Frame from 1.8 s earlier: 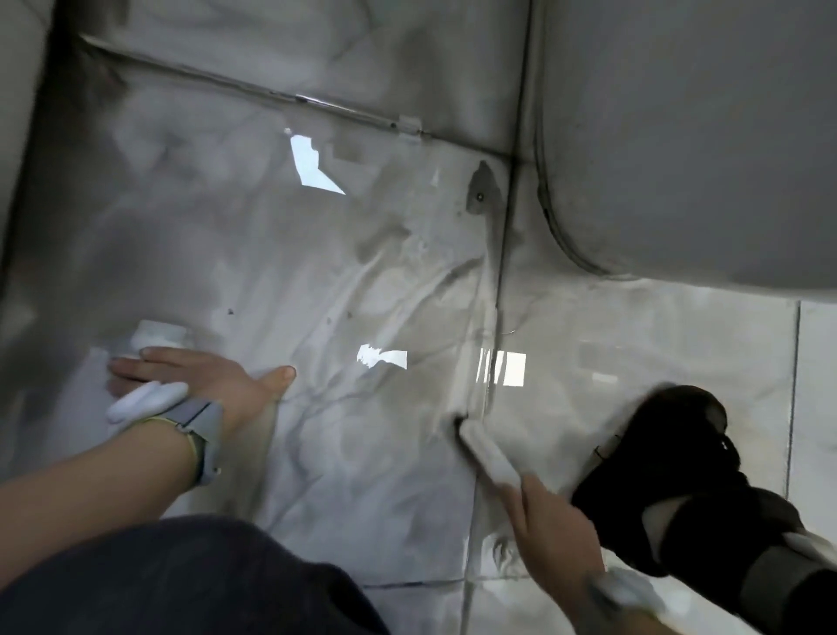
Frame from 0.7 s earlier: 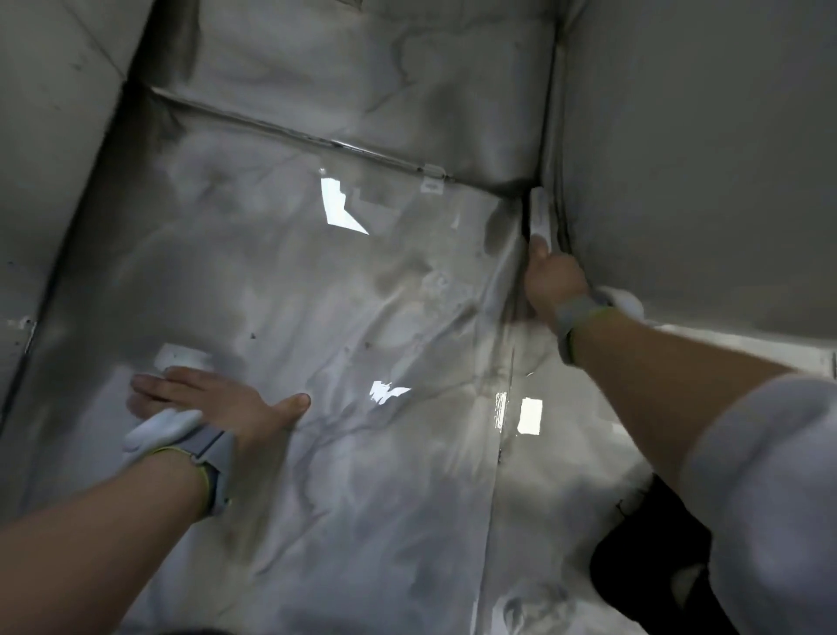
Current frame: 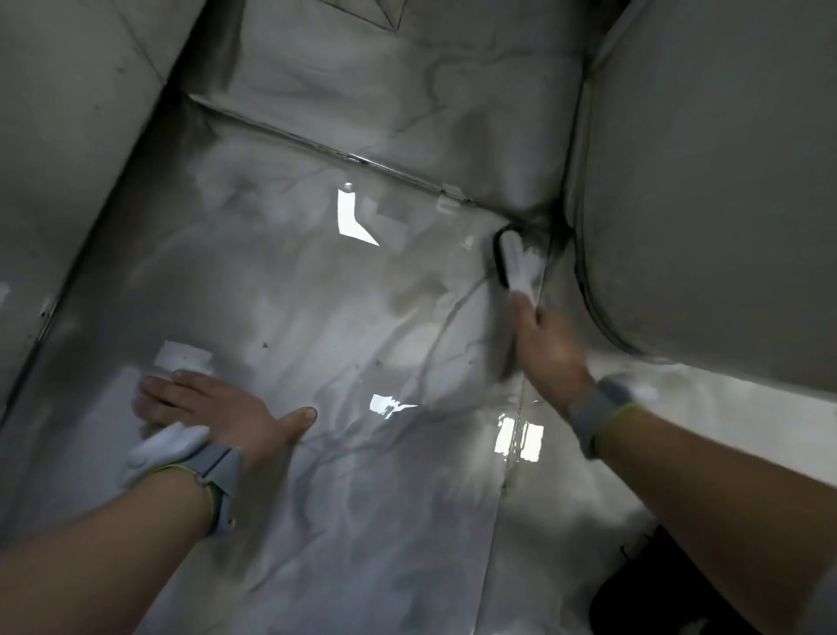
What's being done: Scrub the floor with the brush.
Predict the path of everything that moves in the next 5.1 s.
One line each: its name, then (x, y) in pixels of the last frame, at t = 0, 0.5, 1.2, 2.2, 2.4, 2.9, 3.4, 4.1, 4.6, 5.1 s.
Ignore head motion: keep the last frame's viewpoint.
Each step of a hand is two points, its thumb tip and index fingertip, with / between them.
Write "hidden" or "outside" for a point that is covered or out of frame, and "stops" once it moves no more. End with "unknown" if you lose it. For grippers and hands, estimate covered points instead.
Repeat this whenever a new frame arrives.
white scrub brush with dark bristles: (517, 268) (534, 245) (424, 341) (383, 326) (410, 261) (429, 290) (360, 327) (387, 248) (394, 194) (303, 263)
left hand: (317, 408)/(168, 376) (317, 406)/(167, 377) (319, 402)/(172, 375) (318, 405)/(172, 378) (318, 405)/(172, 376) (312, 408)/(174, 374) (240, 494)/(107, 422) (247, 490)/(101, 426) stops
right hand: (513, 301)/(518, 340) (527, 266)/(530, 302) (439, 359)/(474, 388) (406, 331)/(441, 354) (423, 276)/(447, 310) (426, 324)/(450, 359) (380, 333)/(413, 358) (405, 256)/(432, 291) (399, 207)/(427, 243) (316, 279)/(357, 306)

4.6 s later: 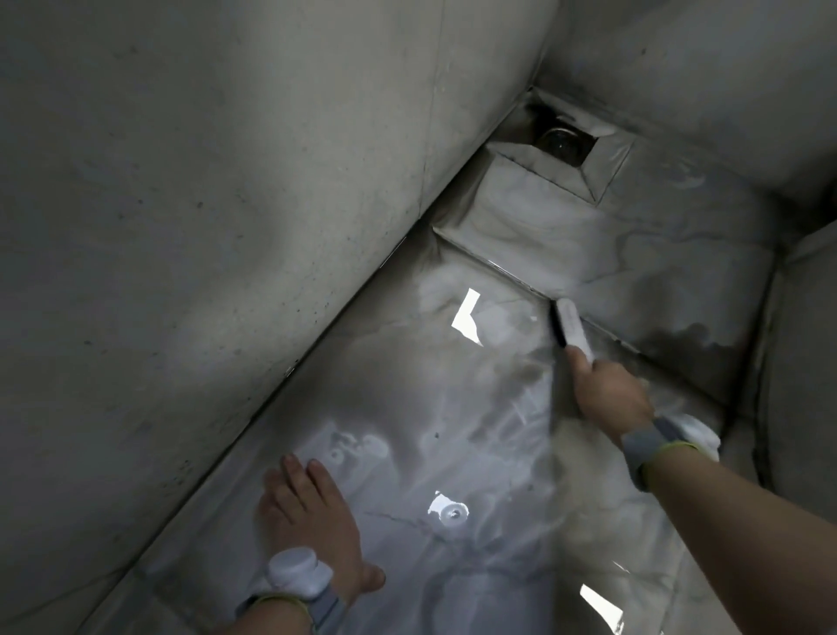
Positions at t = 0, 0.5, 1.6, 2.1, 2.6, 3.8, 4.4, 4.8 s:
white scrub brush with dark bristles: (573, 331) (488, 372) (415, 470) (547, 380) (530, 353) (387, 480) (326, 544) (438, 344)
left hand: (386, 564)/(301, 461) (388, 561)/(301, 460) (387, 560)/(300, 460) (388, 564)/(300, 461) (388, 564)/(301, 461) (388, 559)/(304, 459) (323, 604)/(197, 539) (327, 605)/(196, 542)
right hand: (579, 346)/(591, 380) (498, 391)/(522, 423) (428, 502)/(461, 516) (545, 407)/(569, 440) (530, 380)/(554, 413) (410, 497)/(453, 502) (356, 552)/(402, 542) (447, 365)/(476, 396)

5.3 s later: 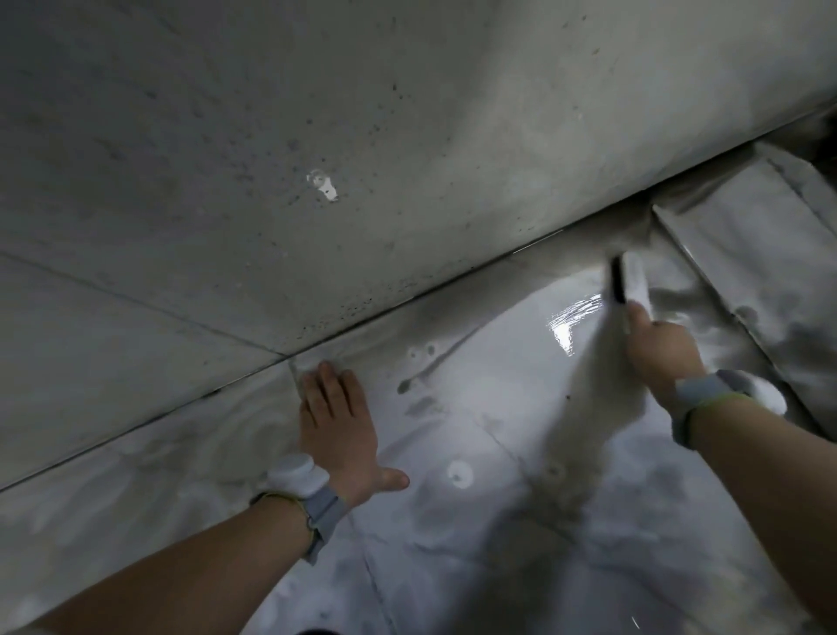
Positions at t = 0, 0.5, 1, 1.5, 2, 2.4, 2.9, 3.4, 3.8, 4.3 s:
white scrub brush with dark bristles: (633, 285) (576, 309) (387, 381) (404, 407) (484, 333) (498, 304) (313, 389) (408, 343) (545, 269) (426, 354)
left hand: (414, 473)/(341, 367) (367, 445)/(305, 379) (336, 441)/(308, 381) (289, 457)/(267, 400) (284, 468)/(259, 403) (283, 466)/(260, 405) (287, 470)/(262, 404) (275, 475)/(259, 408) stops
right hand: (631, 299)/(639, 339) (587, 330)/(599, 376) (393, 404)/(418, 434) (427, 432)/(439, 468) (490, 360)/(494, 396) (501, 332)/(508, 364) (335, 404)/(352, 442) (444, 353)/(469, 382) (563, 276)/(589, 317) (460, 359)/(495, 397)

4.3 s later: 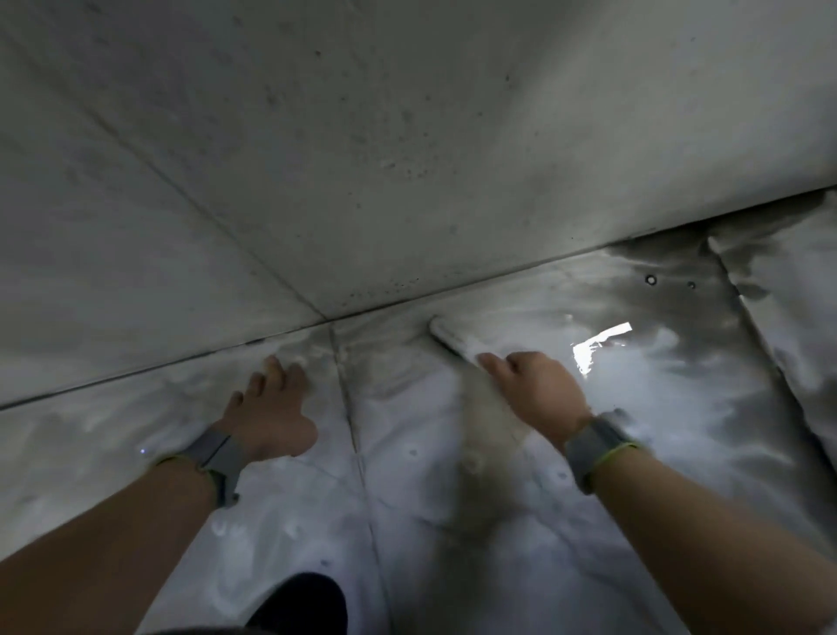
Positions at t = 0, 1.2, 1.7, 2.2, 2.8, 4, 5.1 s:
white scrub brush with dark bristles: (459, 342) (696, 296) (776, 341) (751, 322) (809, 307) (625, 278) (766, 253)
left hand: (301, 426)/(293, 363) (644, 378)/(631, 349) (550, 368)/(545, 326) (540, 363)/(543, 325) (524, 369)/(529, 333) (547, 377)/(554, 334) (537, 379)/(554, 334)
right hand: (492, 352)/(519, 394) (709, 308)/(707, 333) (770, 366)/(795, 349) (752, 352)/(776, 322) (793, 333)/(820, 314) (656, 307)/(644, 269) (801, 276)/(806, 242)

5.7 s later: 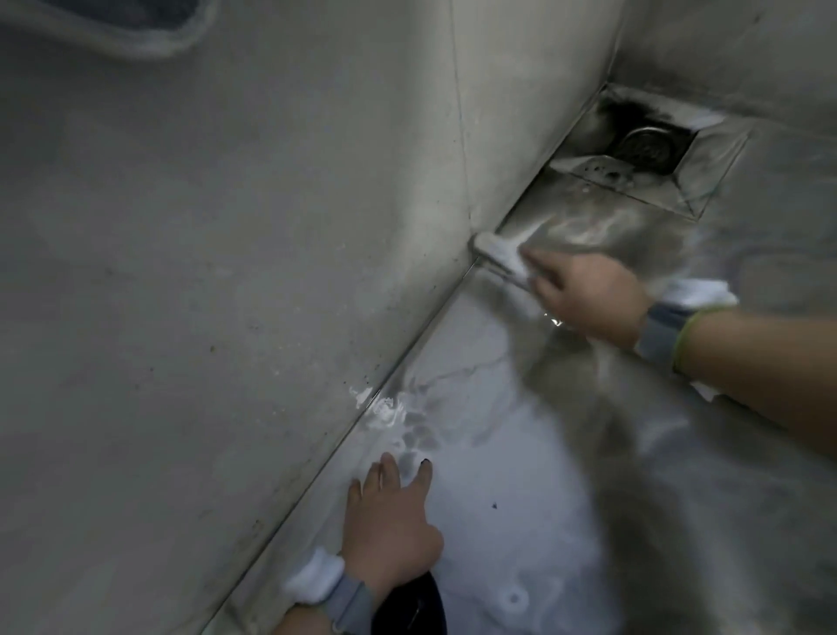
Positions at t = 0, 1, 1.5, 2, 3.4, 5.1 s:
white scrub brush with dark bristles: (505, 258) (424, 362) (521, 397) (608, 311) (714, 474) (631, 484)
left hand: (423, 525)/(422, 454) (425, 526)/(422, 452) (484, 530)/(480, 458) (515, 524)/(490, 441) (524, 429)/(529, 386) (567, 491)/(552, 371)
right hand: (534, 275)/(525, 244) (455, 355)/(434, 338) (552, 428)/(538, 382) (642, 338)/(634, 297) (708, 522)/(733, 476) (617, 536)/(673, 507)

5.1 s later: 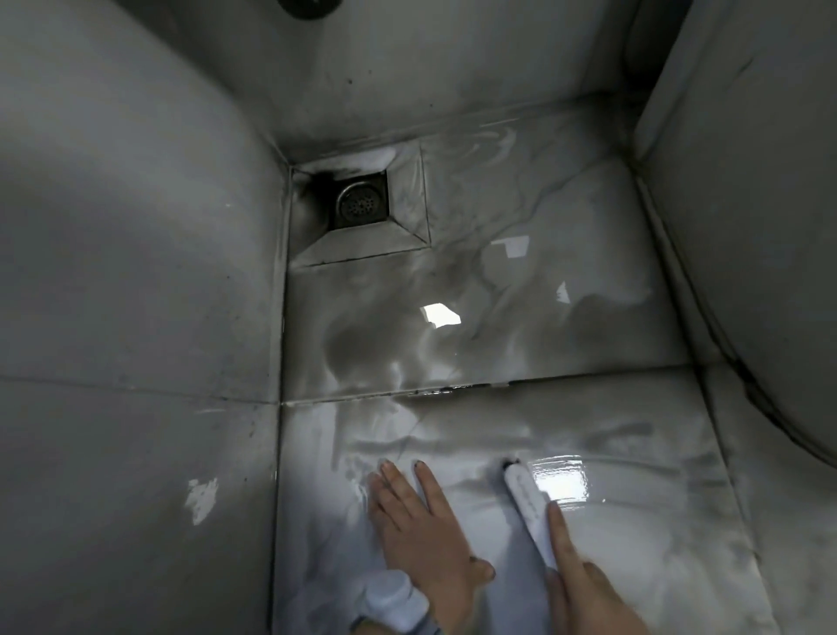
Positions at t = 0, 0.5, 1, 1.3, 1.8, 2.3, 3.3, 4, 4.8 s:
white scrub brush with dark bristles: (531, 508) (547, 478) (546, 450) (725, 427) (728, 397) (746, 403) (556, 399) (448, 401) (606, 524)
left hand: (493, 557)/(407, 462) (493, 522)/(402, 447) (517, 570)/(407, 463) (494, 554)/(407, 461) (495, 554)/(406, 463) (496, 552)/(405, 463) (396, 561)/(354, 480) (378, 553)/(338, 481) (516, 577)/(512, 503)
right hand: (549, 573)/(570, 500) (537, 517)/(577, 459) (535, 496)/(550, 436) (689, 467)/(719, 428) (722, 448)/(747, 411) (748, 452)/(766, 410) (569, 447)/(582, 396) (456, 440)/(463, 390) (623, 579)/(635, 516)

